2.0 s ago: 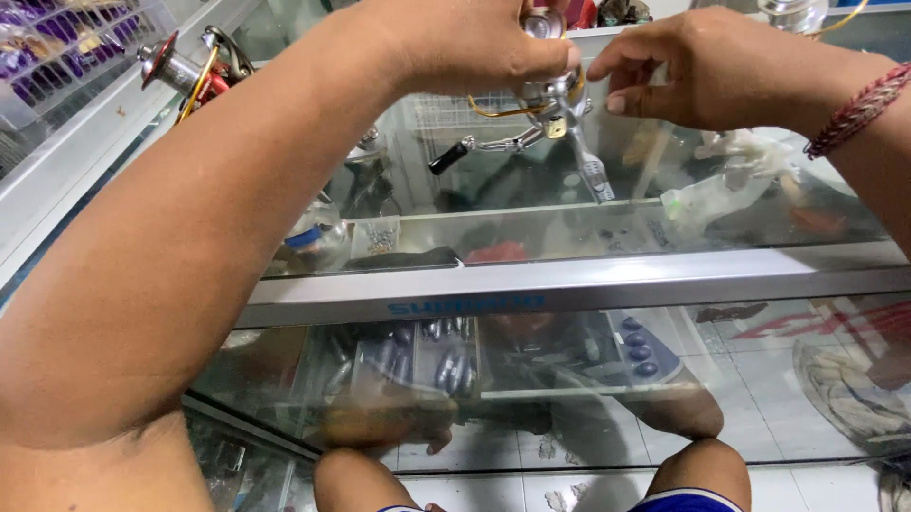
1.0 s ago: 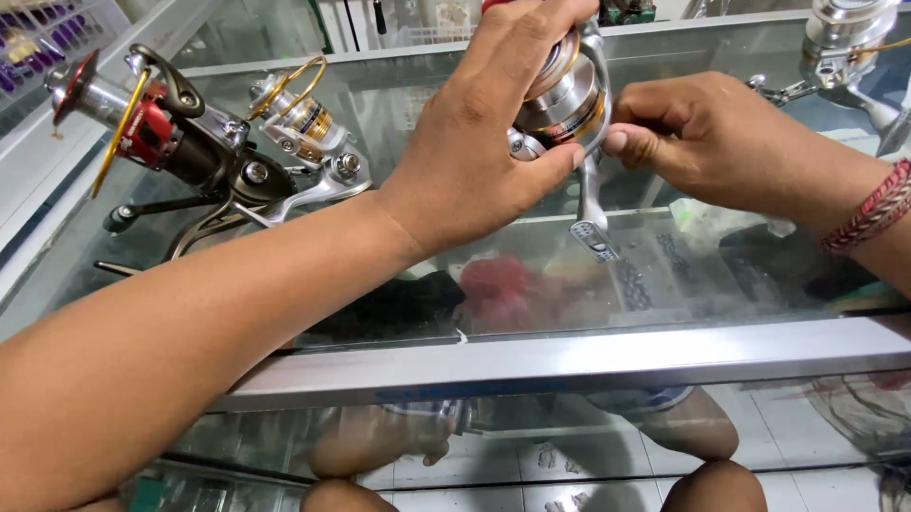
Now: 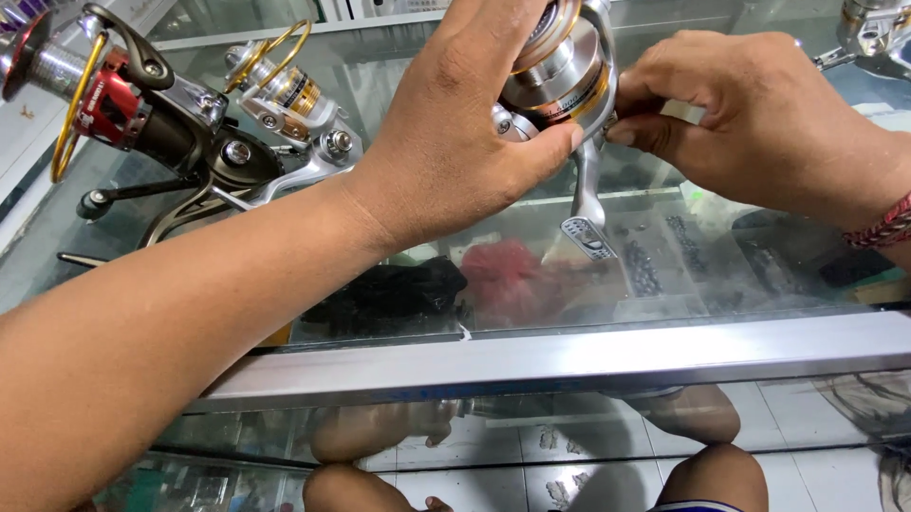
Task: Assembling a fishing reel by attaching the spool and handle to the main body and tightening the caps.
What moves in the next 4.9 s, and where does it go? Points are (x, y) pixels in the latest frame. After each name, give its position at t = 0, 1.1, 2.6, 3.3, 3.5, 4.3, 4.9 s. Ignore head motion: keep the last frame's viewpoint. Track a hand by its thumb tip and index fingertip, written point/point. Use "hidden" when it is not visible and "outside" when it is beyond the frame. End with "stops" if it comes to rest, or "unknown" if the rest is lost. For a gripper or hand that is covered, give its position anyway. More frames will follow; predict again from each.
left hand: (568, 124)/(575, 1) (566, 128)/outside (563, 122)/outside (557, 125)/outside (558, 123)/outside (557, 126)/outside (555, 123)/outside
right hand: (611, 129)/(610, 110) (670, 94)/(635, 70) (701, 104)/(643, 55) (700, 118)/(627, 13) (697, 120)/(630, 52) (688, 114)/(635, 22) (610, 105)/(636, 135)

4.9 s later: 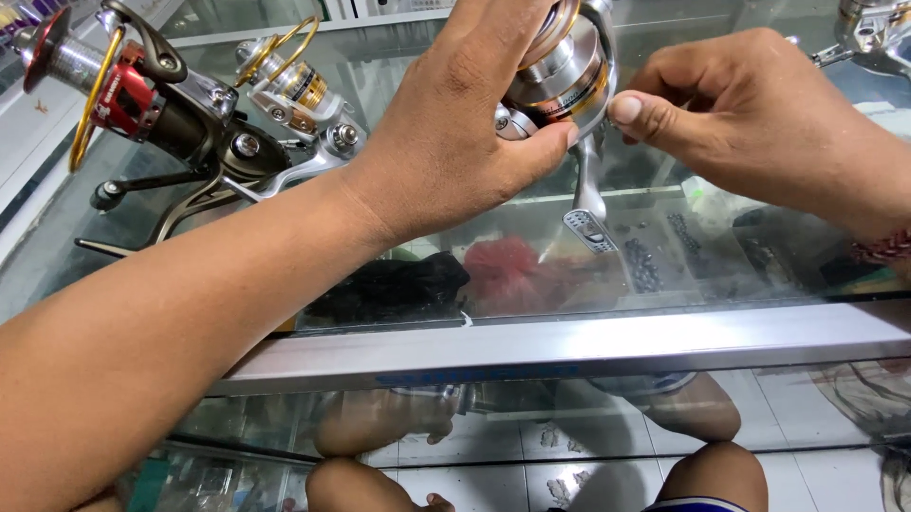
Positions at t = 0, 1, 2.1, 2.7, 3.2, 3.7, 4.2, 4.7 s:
left hand: (557, 122)/outside (557, 120)/outside (556, 121)/outside (557, 120)/outside (558, 120)/outside (562, 127)/outside (563, 130)/(578, 5) (567, 130)/(585, 3)
right hand: (611, 105)/(638, 134) (704, 12)/(662, 48) (708, 0)/(649, 37) outside/(659, 47) (627, 105)/(634, 129) (632, 106)/(630, 103) (630, 85)/(637, 139) (634, 120)/(637, 122)

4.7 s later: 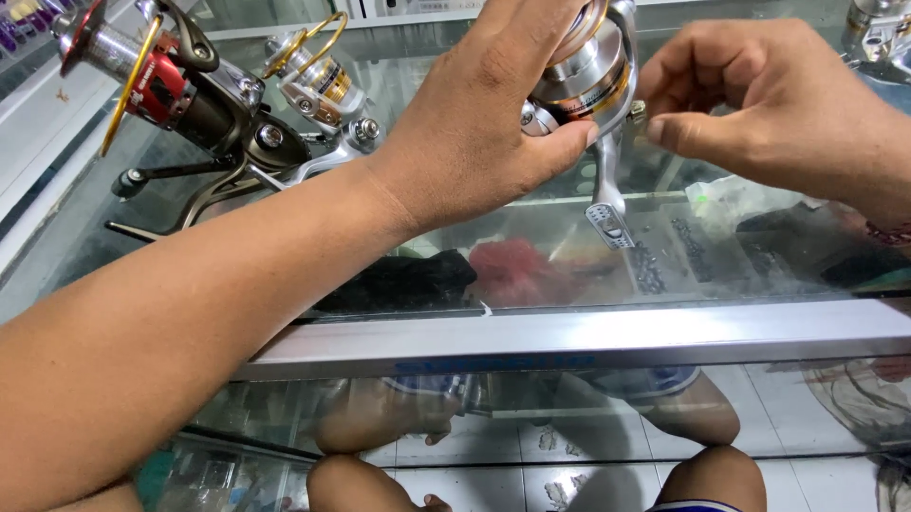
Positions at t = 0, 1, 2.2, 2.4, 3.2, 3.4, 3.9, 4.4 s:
left hand: (580, 126)/(603, 2) (580, 129)/(592, 23) (584, 128)/(584, 44) (582, 127)/(576, 54) (581, 130)/outside (583, 127)/(592, 9) (585, 124)/(596, 12) (585, 127)/(592, 24)
right hand: (644, 118)/(646, 120) (645, 86)/(655, 133) (649, 120)/(646, 100) (644, 92)/(651, 130) (633, 114)/(641, 131) (640, 116)/(633, 102) (637, 132)/(652, 39) (635, 120)/(638, 41)

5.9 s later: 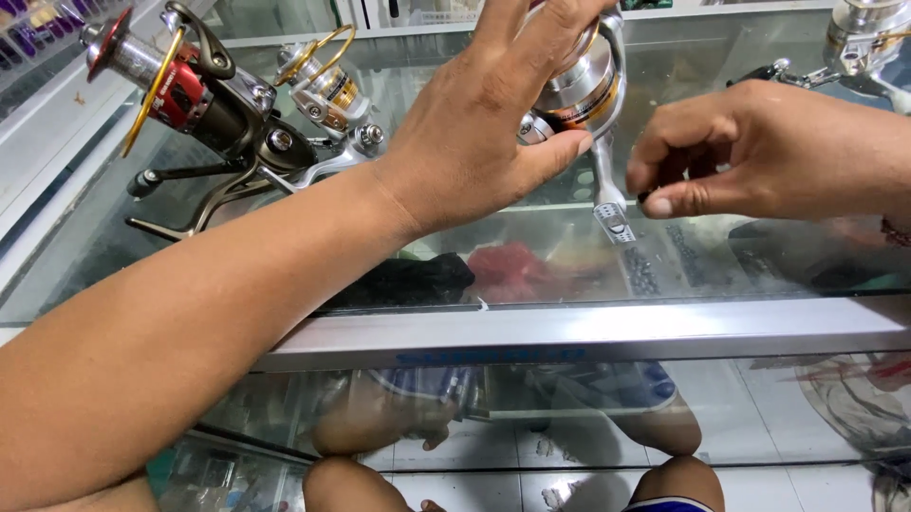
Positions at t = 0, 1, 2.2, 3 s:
silver and gold spinning reel body: (584, 91) (670, 64) (699, 68) (698, 95)
chrome crank handle with black knob: hidden hidden (556, 114) (563, 85)
left hand: (584, 141)/outside (623, 126)/(622, 43) (546, 142)/(520, 129) (549, 80)/(546, 99)
right hand: (652, 214)/(638, 200) (619, 115)/(627, 63) (706, 124)/(716, 50) (704, 149)/(720, 50)

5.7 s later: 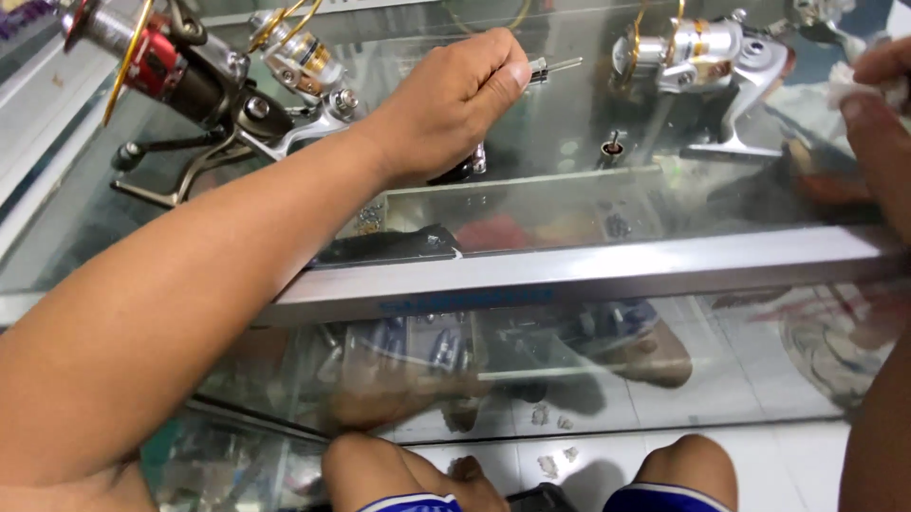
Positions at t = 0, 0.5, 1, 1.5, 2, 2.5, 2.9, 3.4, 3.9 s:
silver and gold spinning reel body: (712, 64) (712, 64) (712, 64) (712, 64) (712, 64) (712, 64) (712, 64) (712, 64) (698, 40)
chrome crank handle with black knob: (484, 145) (488, 141) (474, 156) (492, 160) (496, 161) (483, 161) (474, 165) (462, 132) (461, 128)
crumpled white tissue: (851, 91) (838, 106) (827, 105) (584, 9) (626, 4) (720, 3) (800, 113) hidden hidden
left hand: (522, 66)/(505, 97) (533, 60)/(515, 90) (530, 75)/(519, 101) (541, 60)/(534, 86) (545, 73)/(532, 94) (540, 69)/(528, 86) (529, 85)/(513, 113) (510, 57)/(497, 86) (511, 55)/(499, 82)
right hand: (849, 99)/(857, 79) (842, 127)/(843, 106) (785, 134)/(832, 76) (617, 75)/(598, 50) (643, 63)/(631, 47) (717, 37)/(705, 12) (807, 105)/(804, 81) (703, 157)/(701, 111) (753, 143)/(739, 114)

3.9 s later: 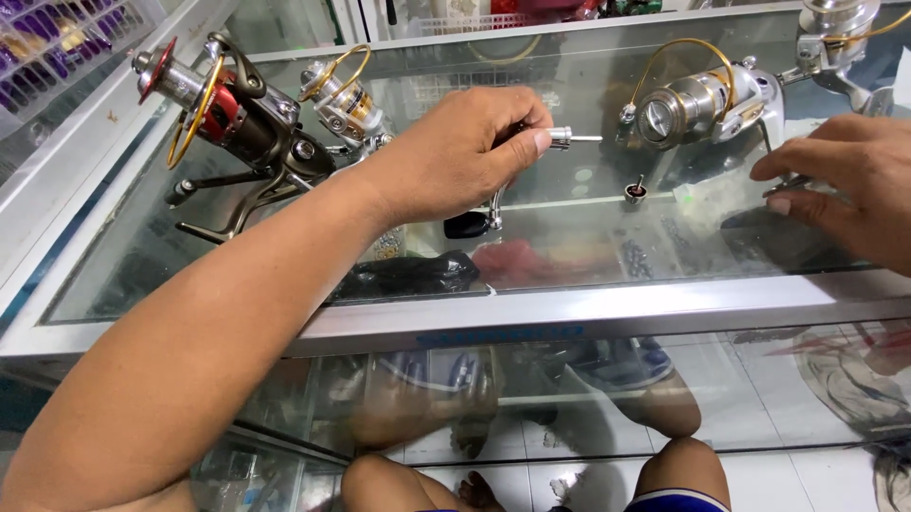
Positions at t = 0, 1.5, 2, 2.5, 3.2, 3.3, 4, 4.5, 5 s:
silver and gold spinning reel body: (719, 107) (716, 107) (720, 109) (712, 101) (651, 80) (647, 86) (638, 81) (628, 93) (623, 116)
silver spinning reel with attached handle: (836, 40) hidden (875, 55) stops
left hand: (545, 138)/(533, 160) (531, 134)/(518, 159) (537, 128)/(528, 150) (541, 118)/(544, 145) (544, 120)/(539, 148) (550, 126)/(543, 154) (548, 116)/(542, 144) (551, 129)/(527, 165) (553, 138)/(524, 169)

